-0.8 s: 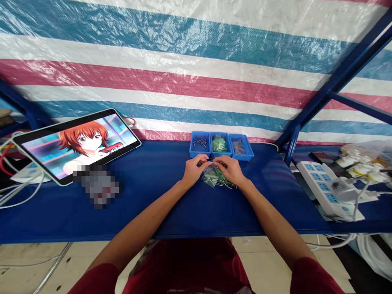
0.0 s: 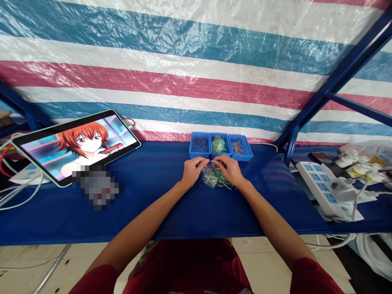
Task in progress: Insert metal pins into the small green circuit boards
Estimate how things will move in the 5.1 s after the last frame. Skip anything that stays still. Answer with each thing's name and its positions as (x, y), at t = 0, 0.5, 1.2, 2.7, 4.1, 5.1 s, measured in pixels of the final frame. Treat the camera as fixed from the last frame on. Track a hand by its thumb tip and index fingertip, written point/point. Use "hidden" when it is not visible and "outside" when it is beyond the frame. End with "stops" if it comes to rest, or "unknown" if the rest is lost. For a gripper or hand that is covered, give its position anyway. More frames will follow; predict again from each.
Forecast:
left hand: (208, 160)/(207, 165) (208, 159)/(206, 160) (209, 161)/(207, 160) (205, 168)/(203, 164) (210, 156)/(208, 159) (209, 159)/(207, 164)

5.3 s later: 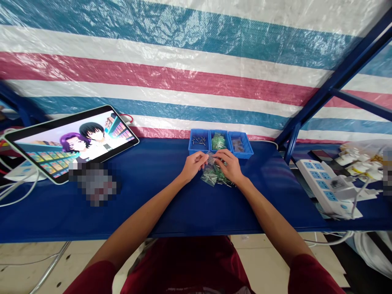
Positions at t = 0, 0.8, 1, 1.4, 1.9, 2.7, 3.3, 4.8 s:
small clear plastic bag: (211, 159) (212, 159) (212, 159) (211, 159) (237, 144) hidden hidden hidden
left hand: (208, 156)/(206, 160) (210, 159)/(210, 156) (211, 161)/(210, 157) (209, 156)/(207, 162) (206, 155)/(205, 166) (209, 159)/(206, 169) (210, 159)/(211, 155) (209, 159)/(208, 160)
right hand: (216, 158)/(211, 158) (215, 158)/(212, 159) (215, 158)/(213, 160) (215, 160)/(210, 154) (236, 145)/(235, 144) (224, 161)/(221, 161) (218, 161)/(216, 161) (216, 157)/(214, 161)

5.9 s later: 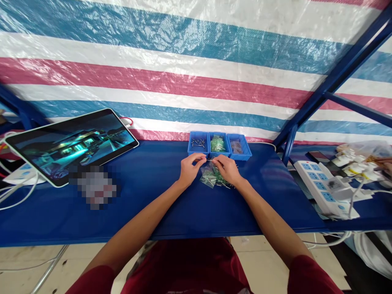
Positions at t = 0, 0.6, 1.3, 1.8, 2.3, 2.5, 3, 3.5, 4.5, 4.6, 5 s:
right hand: (214, 161)/(211, 164) (213, 162)/(209, 157) (212, 162)/(210, 159) (213, 160)/(212, 163) (217, 154)/(213, 155) (220, 154)/(216, 154) (223, 156)/(218, 154) (215, 163)/(210, 160) (214, 158)/(212, 160) (215, 159)/(213, 160) (219, 157)/(216, 158)

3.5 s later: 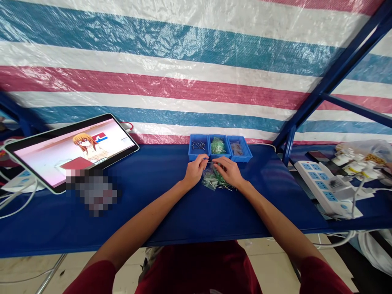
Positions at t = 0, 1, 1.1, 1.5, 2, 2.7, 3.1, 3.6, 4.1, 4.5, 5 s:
left hand: (206, 161)/(208, 159) (206, 157)/(206, 157) (205, 158)/(205, 157) (206, 157)/(209, 156) (210, 164)/(210, 160) (208, 161)/(207, 168) (198, 143)/(196, 149) (209, 166)/(208, 168) stops
right hand: (216, 165)/(211, 162) (215, 160)/(213, 163) (216, 161)/(214, 163) (220, 159)/(217, 160) (213, 167)/(210, 167) (214, 165)/(212, 166) (217, 162)/(213, 163) (216, 168)/(218, 167) stops

